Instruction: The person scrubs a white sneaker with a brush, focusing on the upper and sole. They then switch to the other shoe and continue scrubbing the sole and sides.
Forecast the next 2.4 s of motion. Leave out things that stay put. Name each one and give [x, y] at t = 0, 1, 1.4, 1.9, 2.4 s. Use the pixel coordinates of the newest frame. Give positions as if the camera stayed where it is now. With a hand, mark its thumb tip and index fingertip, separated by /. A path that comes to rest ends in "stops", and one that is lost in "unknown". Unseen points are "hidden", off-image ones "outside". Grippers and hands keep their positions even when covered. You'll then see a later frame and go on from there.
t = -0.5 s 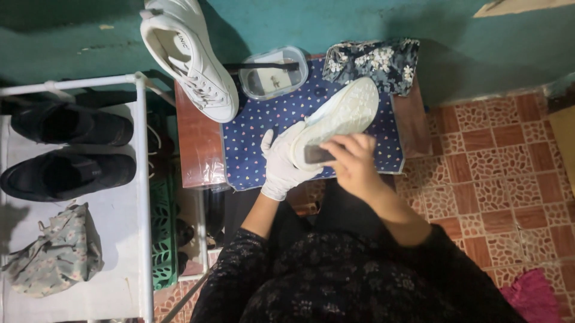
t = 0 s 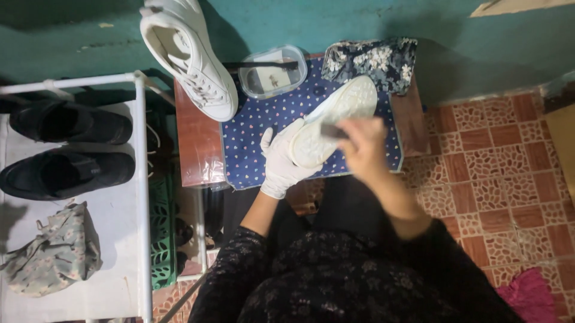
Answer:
dark scrub brush: [337, 131] [324, 137] [332, 118] [330, 121] [328, 135]
right hand: [335, 140]/[338, 122] [323, 147]/[324, 127] [327, 133]/[330, 113] [328, 135]/[329, 117] [331, 142]/[334, 123]

